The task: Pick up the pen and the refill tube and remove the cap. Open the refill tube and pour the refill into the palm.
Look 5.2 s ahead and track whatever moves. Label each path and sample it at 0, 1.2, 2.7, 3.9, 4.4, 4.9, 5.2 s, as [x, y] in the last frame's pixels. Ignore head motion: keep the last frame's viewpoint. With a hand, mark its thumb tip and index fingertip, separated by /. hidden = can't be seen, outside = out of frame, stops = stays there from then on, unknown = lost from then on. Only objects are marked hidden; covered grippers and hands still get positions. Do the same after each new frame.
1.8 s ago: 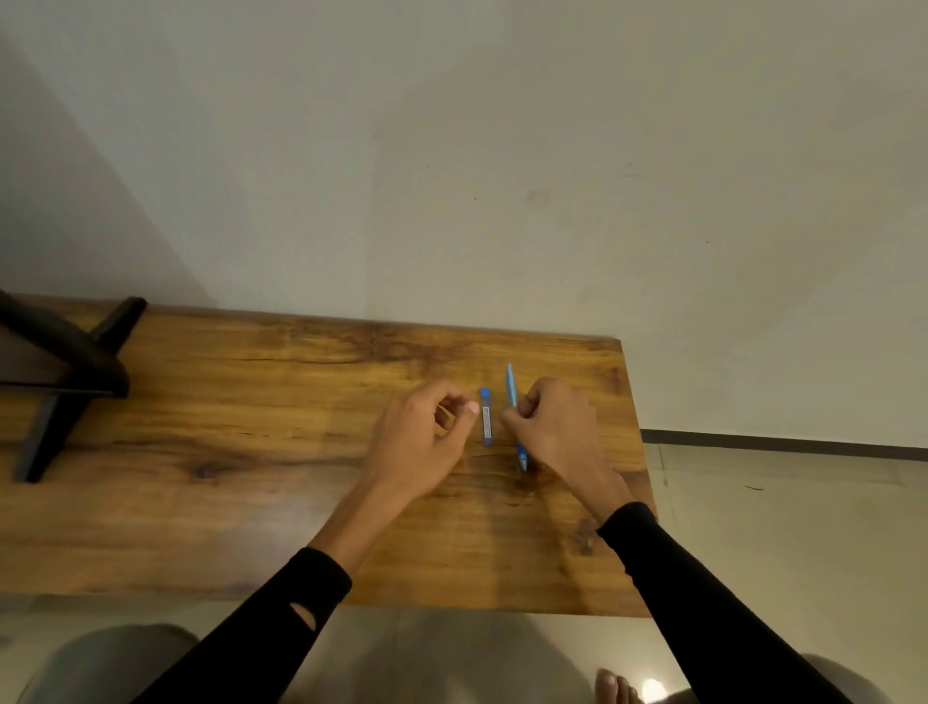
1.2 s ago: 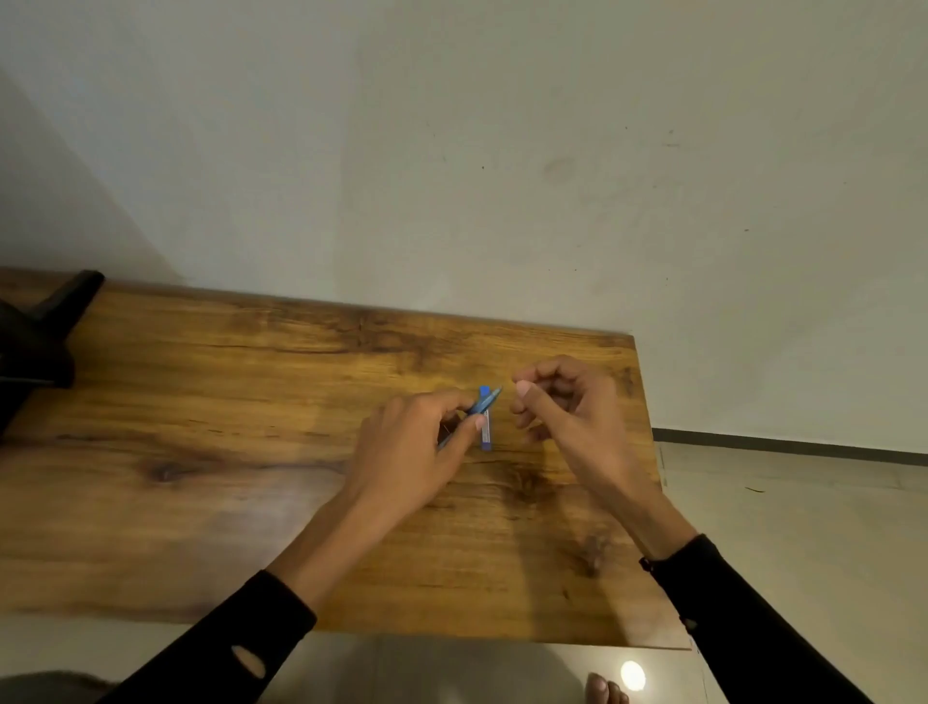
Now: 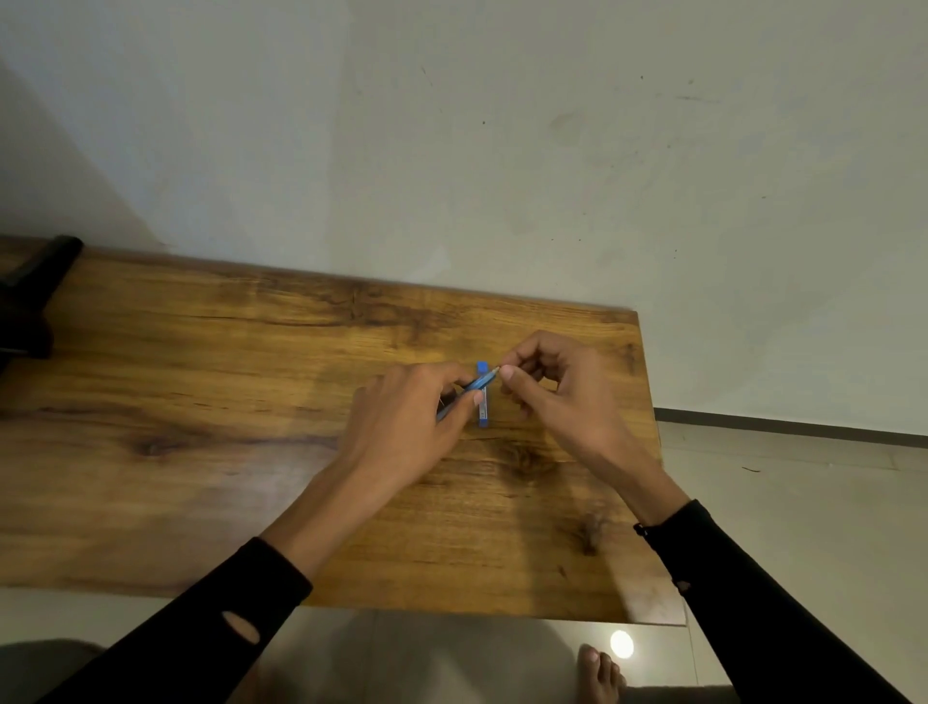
blue mechanical pencil: [458, 401] [421, 428] [414, 447] stops
clear refill tube with label: [483, 404] [482, 393] [513, 360] [471, 380] [484, 396] [515, 383] [507, 412]
small blue tube cap: [481, 367] [481, 367] [465, 401] stops
small metal eraser plug: [497, 370] hidden hidden hidden hidden [525, 415] [525, 415]
left hand: [481, 387]/[479, 374] [451, 357]/[441, 355] [359, 303]/[455, 305] [318, 283]/[473, 268] [291, 281]/[449, 250] [276, 274]/[438, 231] [267, 269]/[431, 231]
right hand: [501, 369]/[501, 373] [474, 406]/[497, 410] [514, 370]/[528, 370] [458, 396]/[487, 390] [467, 410]/[489, 404] [503, 405]/[519, 393] [496, 420]/[513, 413]

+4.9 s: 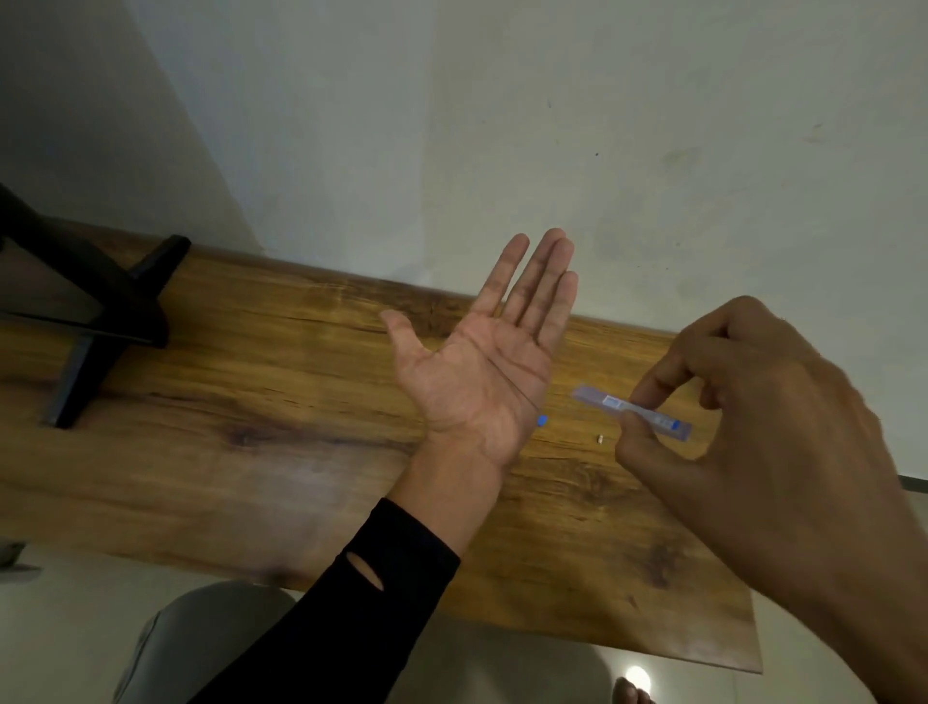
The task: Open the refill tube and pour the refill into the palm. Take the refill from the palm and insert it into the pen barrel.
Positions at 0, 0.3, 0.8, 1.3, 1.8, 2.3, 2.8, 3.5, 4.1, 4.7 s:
blue mechanical pencil: [507, 463] [507, 463] hidden hidden hidden hidden hidden [493, 436] [593, 390] [590, 376]
clear refill tube with label: [632, 412] [588, 435] [571, 429] [589, 446] stops
thin pencil lead refill: [505, 376] [500, 378] [516, 388] [518, 386] [535, 384] hidden hidden [607, 338] [631, 289] [625, 295]
left hand: [391, 287]/[540, 254] [385, 282]/[533, 254] [405, 284]/[550, 263] [415, 282]/[559, 263] [455, 280]/[583, 282] [465, 296]/[589, 289] [462, 296]/[580, 294] [509, 395]/[488, 398] [603, 373]/[610, 359] [596, 366]/[598, 347]
right hand: [620, 433]/[640, 423] [576, 442]/[594, 436] [576, 406]/[596, 404] [553, 430]/[546, 402] [568, 403]/[566, 394] [560, 388]/[565, 376] [553, 384]/[558, 394] [604, 329]/[607, 343] [641, 280]/[628, 293] [635, 285]/[628, 295]

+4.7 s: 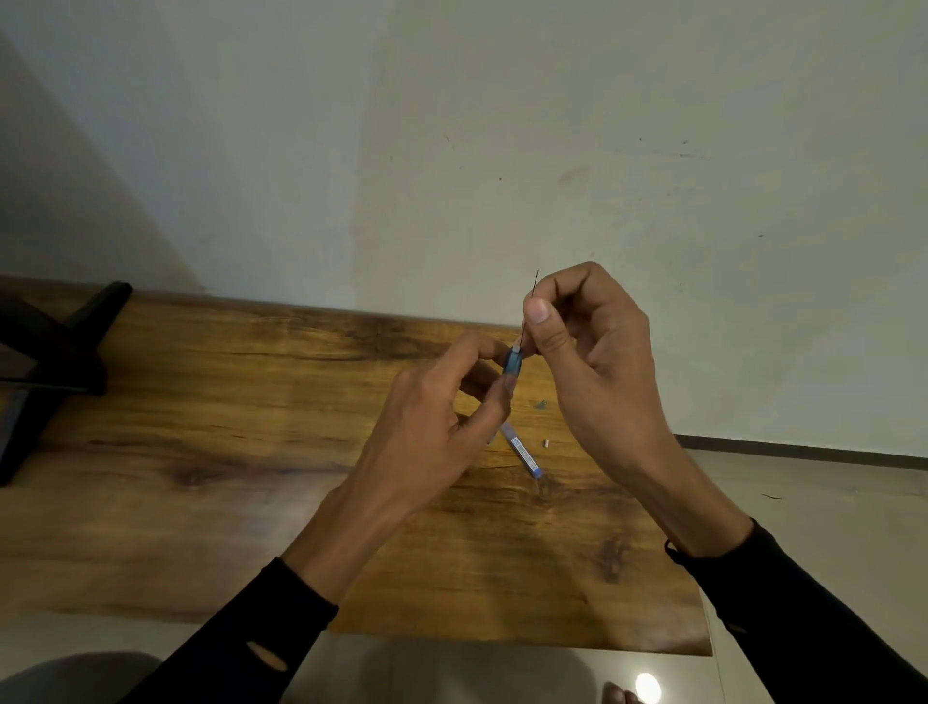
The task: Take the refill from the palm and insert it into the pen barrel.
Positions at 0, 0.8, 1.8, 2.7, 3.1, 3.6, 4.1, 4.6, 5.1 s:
blue mechanical pencil: [508, 386] [513, 375] [513, 368] [521, 373] [524, 378] [519, 379] [509, 362] [515, 361] [525, 361]
thin pencil lead refill: [528, 308] [525, 329] hidden hidden hidden hidden hidden hidden hidden
small metal eraser plug: [545, 443] [545, 443] hidden [533, 342] [541, 352] [533, 356] [521, 333] [529, 333] hidden
translucent pencil end cap: [541, 405] [541, 405] [541, 405] [541, 405] [541, 405] [541, 405] [544, 371] [547, 344] [538, 327]
right hand: [535, 298]/[530, 307] [533, 312]/[530, 314] [545, 441]/[555, 441] [549, 335]/[546, 336] [548, 344]/[548, 347] [541, 360]/[541, 357] [545, 413]/[535, 393] [551, 348]/[553, 343] [549, 329]/[538, 318]

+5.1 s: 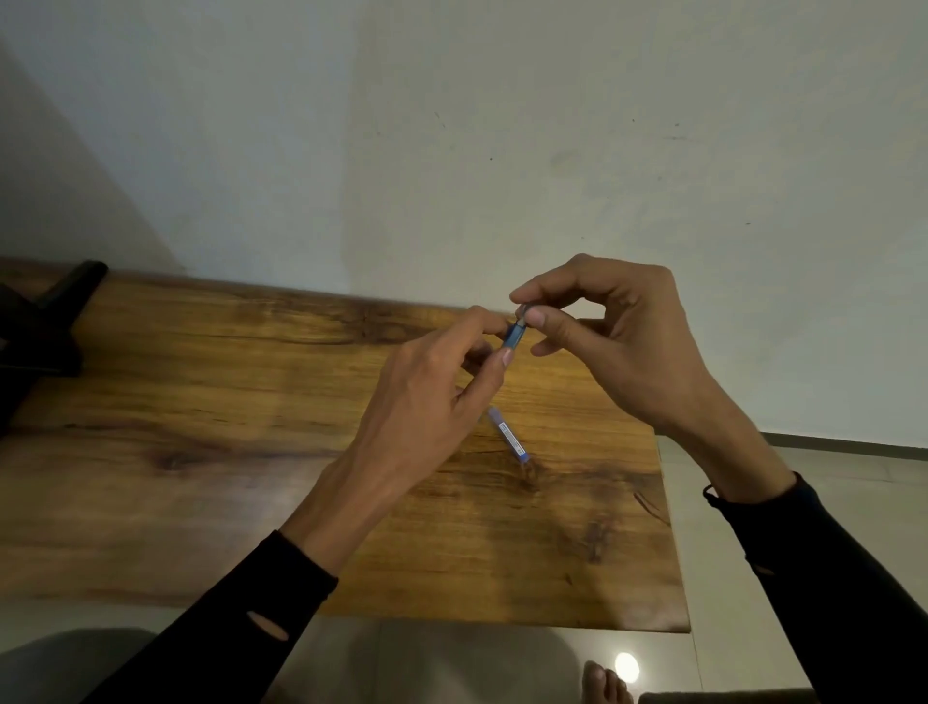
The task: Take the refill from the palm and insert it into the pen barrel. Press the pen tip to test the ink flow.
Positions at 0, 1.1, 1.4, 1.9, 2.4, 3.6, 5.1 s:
blue mechanical pencil: [509, 345] [511, 345] [511, 336] [637, 234] [729, 220] [762, 189] [740, 204]
translucent pencil end cap: [522, 311] hidden hidden [692, 124] [866, 95] outside [874, 84]
left hand: [503, 348]/[509, 333] [504, 347]/[508, 328] [503, 336]/[505, 327] [450, 249]/[475, 263] [411, 201]/[454, 226] [441, 224]/[469, 245] [461, 233]/[485, 244]
right hand: [533, 313]/[522, 302] [522, 323]/[531, 324] [521, 311]/[532, 317] [672, 151]/[637, 165] [833, 89]/[820, 179] [895, 13]/[872, 130] [841, 72]/[833, 147]

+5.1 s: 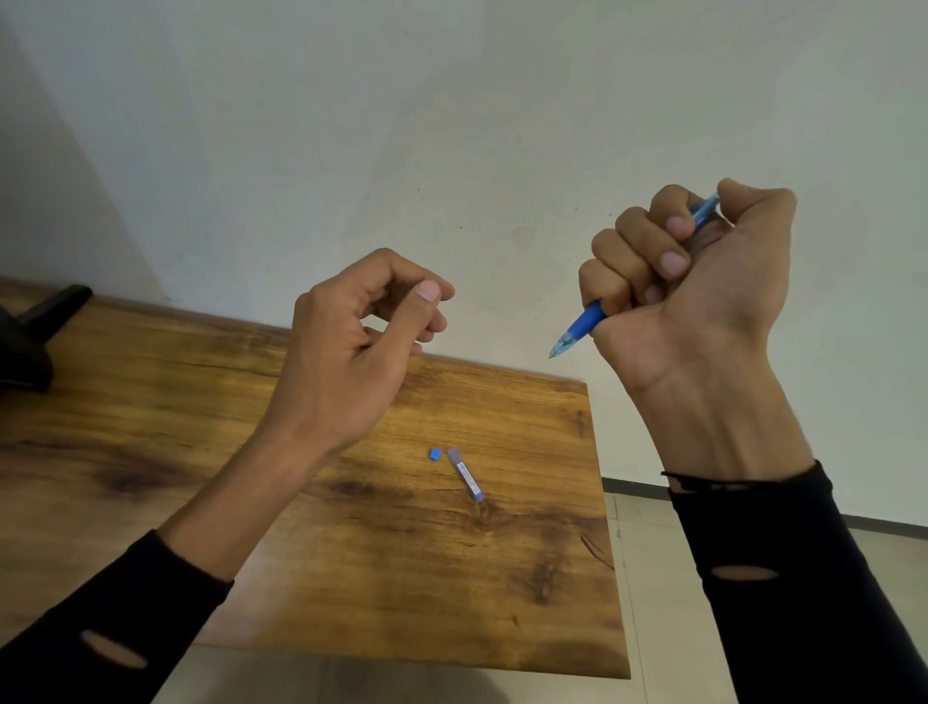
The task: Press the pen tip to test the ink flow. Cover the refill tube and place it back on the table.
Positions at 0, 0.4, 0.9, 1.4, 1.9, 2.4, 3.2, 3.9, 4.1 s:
blue mechanical pencil: [635, 276] [633, 278] [637, 278] [641, 279] [554, 408] [516, 456] [505, 491] stops
clear refill tube with label: [465, 475] [465, 475] [465, 475] [465, 475] [465, 475] [465, 475] [456, 420] [405, 373] [409, 377]
translucent pencil end cap: [713, 202] [709, 201] [716, 202] [716, 204] [536, 345] [511, 404] hidden hidden [498, 413]
left hand: [423, 282]/[442, 293] [424, 284]/[444, 295] [427, 288]/[446, 297] [434, 293]/[450, 303] [437, 306]/[453, 313] [456, 349]/[470, 355] [435, 361]/[428, 383] [408, 350]/[411, 356] [412, 358]/[414, 362]
right hand: [700, 191]/[689, 240] [694, 194]/[683, 242] [703, 194]/[690, 246] [705, 192]/[689, 237] [534, 359]/[538, 363] [507, 419]/[520, 413] [451, 435]/[473, 437] [434, 437]/[436, 426] [424, 449]/[429, 445]

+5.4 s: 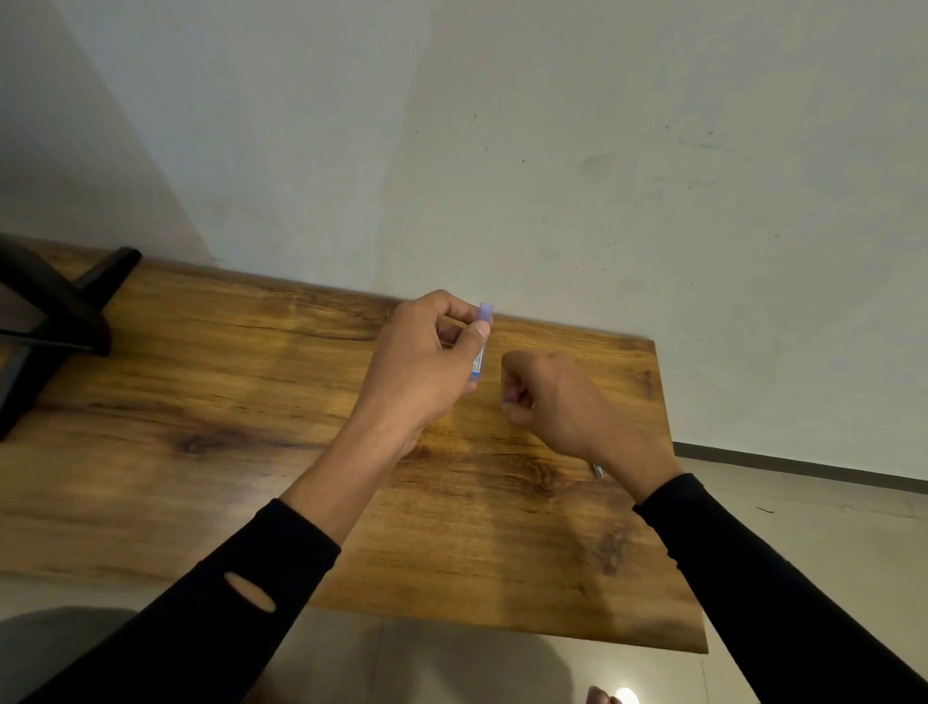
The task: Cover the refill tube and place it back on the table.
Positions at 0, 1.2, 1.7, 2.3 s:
clear refill tube with label: [480, 343] [492, 374] [496, 375] [541, 412]
small blue tube cap: hidden [501, 343] [496, 341] [535, 386]
left hand: [482, 322]/[486, 323] [498, 349]/[497, 350] [493, 356]/[496, 353] [509, 374]/[503, 379]
right hand: [516, 404]/[515, 400] [504, 331]/[509, 331] [483, 411]/[499, 335] [533, 443]/[536, 389]

